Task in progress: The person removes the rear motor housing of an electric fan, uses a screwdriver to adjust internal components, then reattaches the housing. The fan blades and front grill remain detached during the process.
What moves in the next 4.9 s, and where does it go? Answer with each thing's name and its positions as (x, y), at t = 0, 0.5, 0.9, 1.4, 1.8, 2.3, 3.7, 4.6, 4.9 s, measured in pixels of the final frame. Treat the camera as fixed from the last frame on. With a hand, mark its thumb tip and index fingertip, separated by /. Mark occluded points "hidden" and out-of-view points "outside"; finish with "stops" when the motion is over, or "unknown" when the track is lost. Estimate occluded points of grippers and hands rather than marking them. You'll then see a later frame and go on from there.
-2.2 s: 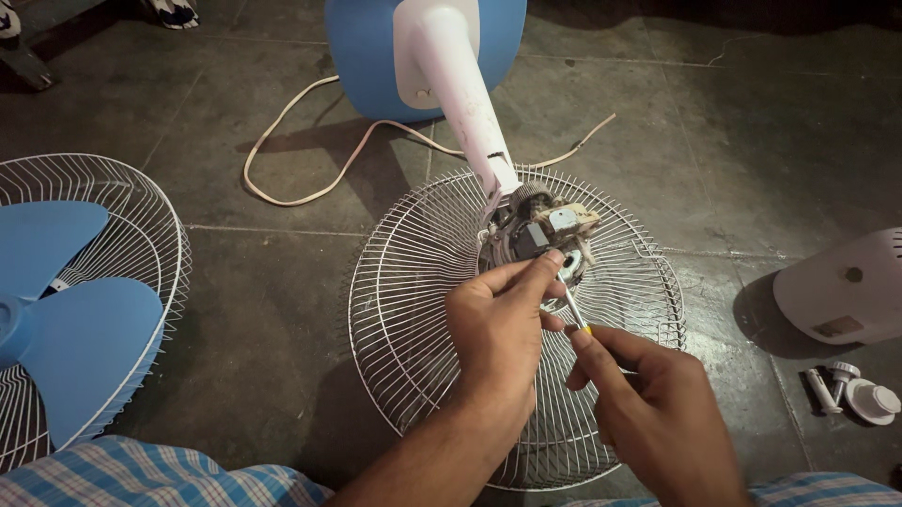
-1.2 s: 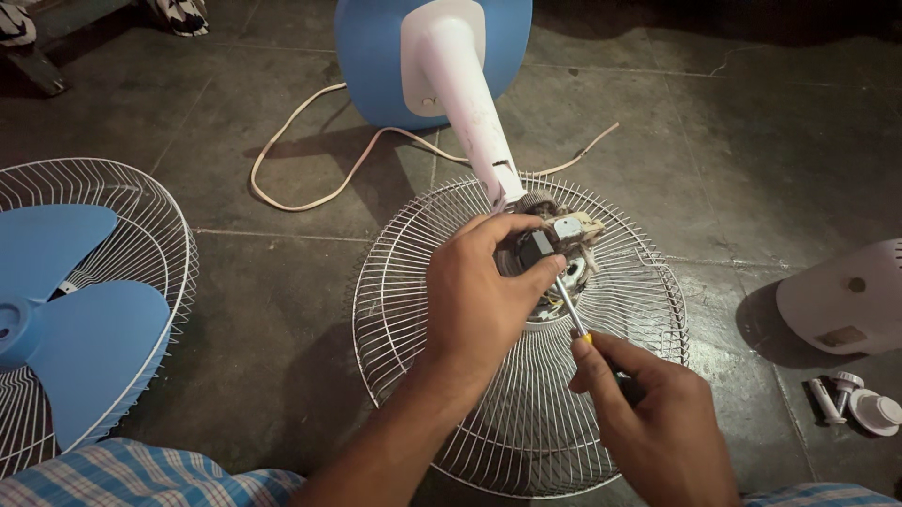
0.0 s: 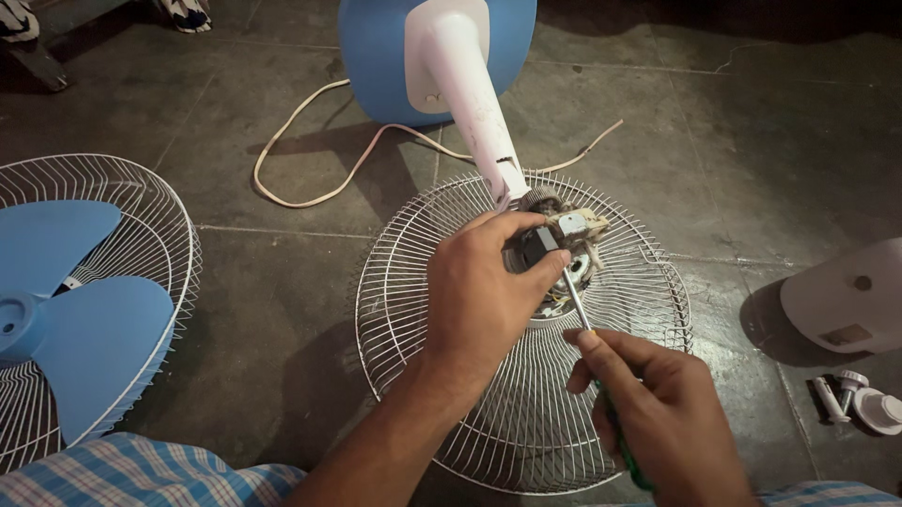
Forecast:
green-handled screwdriver: (596, 363) (602, 367) (607, 371) (623, 373) (594, 345) (608, 365) (624, 364) (609, 367) (610, 371)
right hand: (591, 348)/(574, 352) (597, 340)/(575, 328) (615, 332)/(571, 342) (605, 323)/(589, 360) (582, 334)/(580, 342) (615, 346)/(580, 323) (663, 373)/(620, 360) (584, 373)/(595, 326) (630, 334)/(578, 356)

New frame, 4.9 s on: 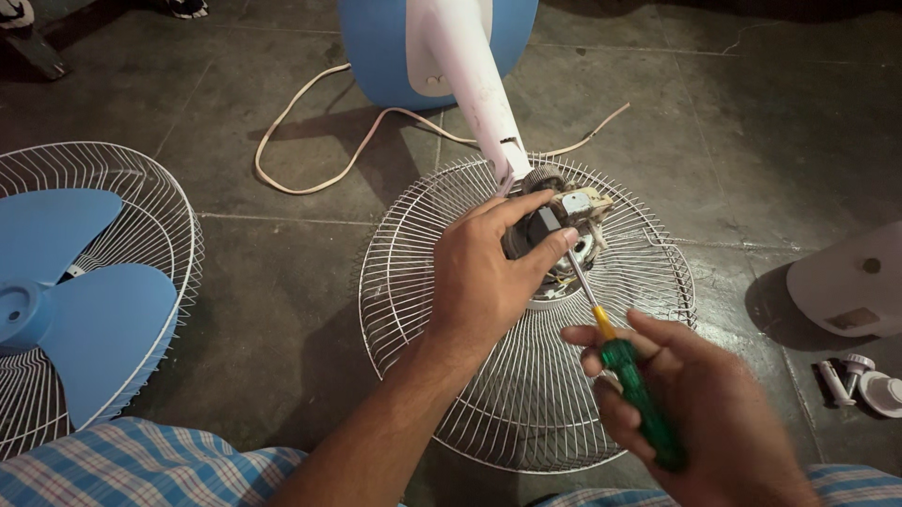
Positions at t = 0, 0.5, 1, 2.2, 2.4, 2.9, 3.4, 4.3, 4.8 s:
left hand: (574, 236)/(548, 199) (574, 234)/(550, 196) (575, 234)/(550, 195) (578, 234)/(552, 196) (577, 233)/(550, 202) (577, 233)/(549, 204) (550, 236)/(534, 198) (531, 294)/(522, 236) (536, 273)/(520, 217)
right hand: (636, 312)/(582, 335) (608, 333)/(572, 339) (625, 331)/(595, 340) (636, 331)/(596, 346) (620, 332)/(582, 343) (627, 334)/(596, 344) (645, 334)/(590, 345) (611, 357)/(622, 326) (639, 344)/(599, 345)

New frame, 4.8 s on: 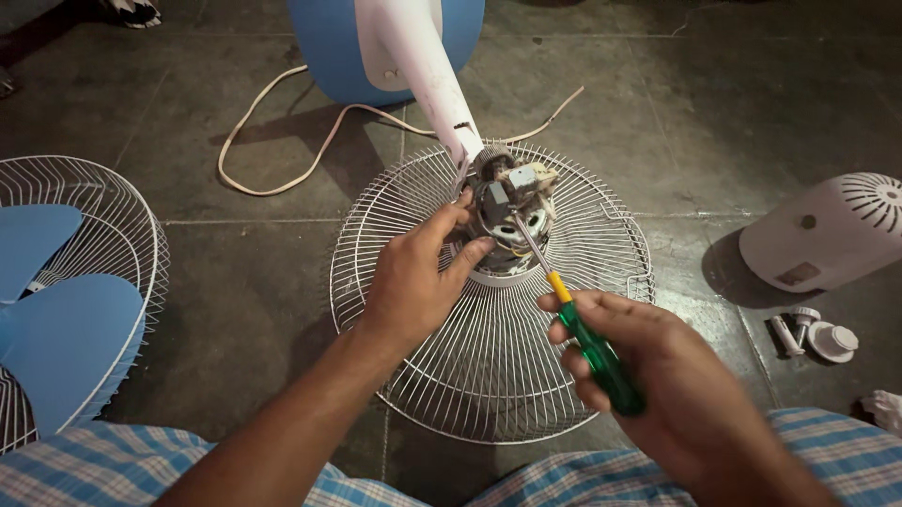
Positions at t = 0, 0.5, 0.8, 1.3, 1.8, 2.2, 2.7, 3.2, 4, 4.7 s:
left hand: (489, 245)/(472, 192) (489, 249)/(476, 220) (491, 251)/(475, 209) (485, 252)/(471, 208) (483, 254)/(469, 193) stops
right hand: (587, 304)/(554, 310) (556, 298)/(558, 289) (573, 292)/(541, 309) (551, 309)/(556, 309) (552, 321)/(547, 301) (584, 296)/(549, 305) (539, 335)/(547, 298) (546, 319)/(555, 289) (562, 336)/(571, 281) (592, 308)/(558, 312)

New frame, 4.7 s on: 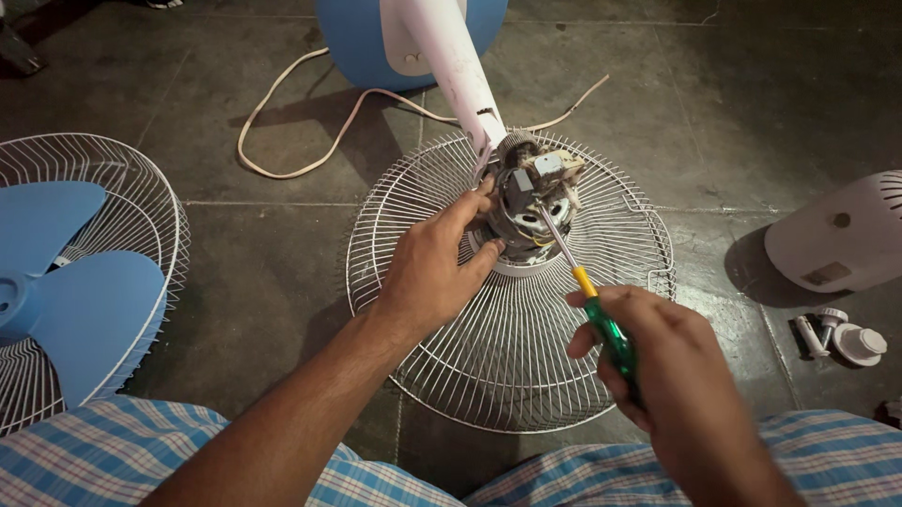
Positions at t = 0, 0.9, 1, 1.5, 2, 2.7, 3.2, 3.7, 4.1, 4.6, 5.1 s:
right hand: (615, 301)/(578, 304) (593, 334)/(621, 286) (592, 331)/(618, 292) (631, 309)/(577, 323) (582, 321)/(605, 300) (609, 320)/(603, 326) (591, 318)/(607, 309) (594, 321)/(602, 316) (587, 314)/(603, 315) (605, 294)/(599, 318) (584, 306)/(610, 306)

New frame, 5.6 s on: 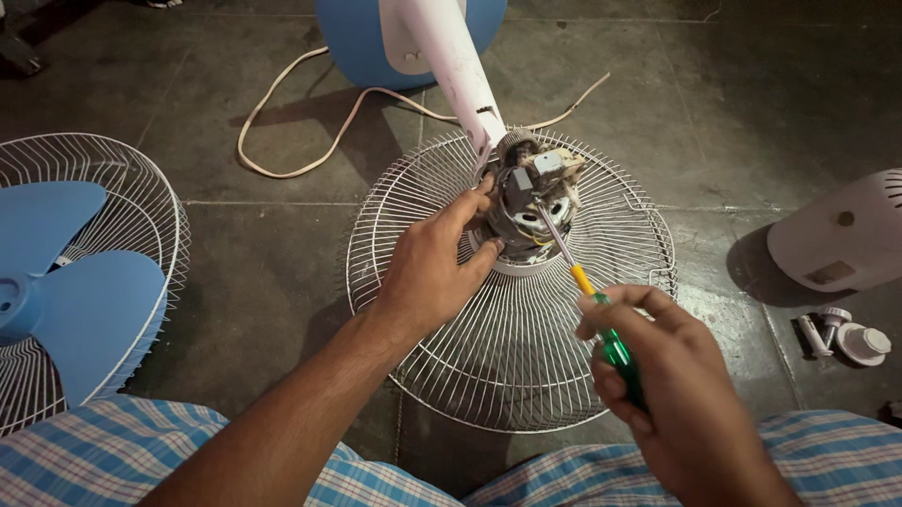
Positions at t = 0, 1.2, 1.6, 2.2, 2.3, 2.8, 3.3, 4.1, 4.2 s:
right hand: (602, 303)/(596, 324) (581, 311)/(602, 304) (614, 290)/(590, 329) (582, 311)/(606, 313) (584, 306)/(602, 308) (592, 309)/(600, 302) (609, 284)/(581, 318) (603, 285)/(575, 319) (603, 298)/(583, 321)

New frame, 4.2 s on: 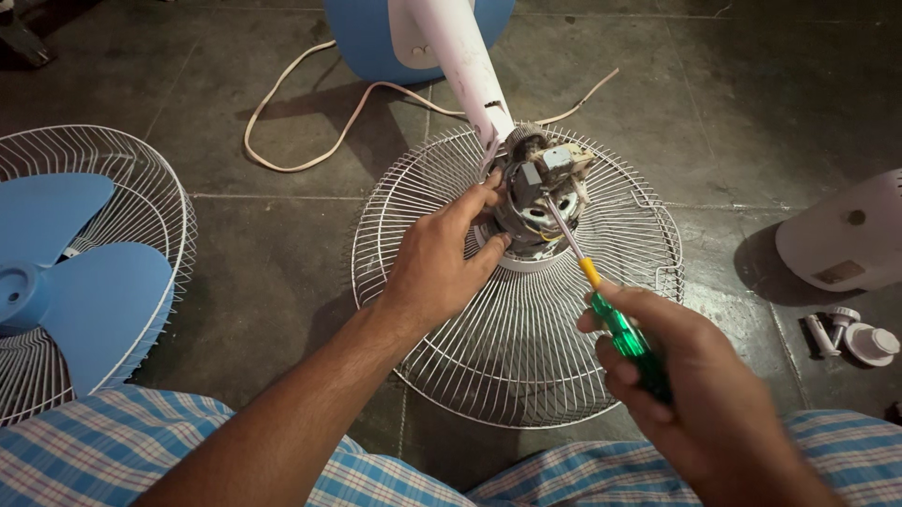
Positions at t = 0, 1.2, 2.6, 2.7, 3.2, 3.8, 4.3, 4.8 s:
left hand: (505, 245)/(493, 171) (506, 245)/(495, 171) (504, 245)/(494, 170) (505, 246)/(493, 172) (505, 245)/(494, 172) (530, 223)/(526, 162) (542, 197)/(522, 149) (540, 200)/(526, 155)
right hand: (614, 297)/(593, 320) (583, 306)/(611, 293) (598, 297)/(599, 298) (586, 309)/(608, 293) (579, 307)/(614, 299) stops

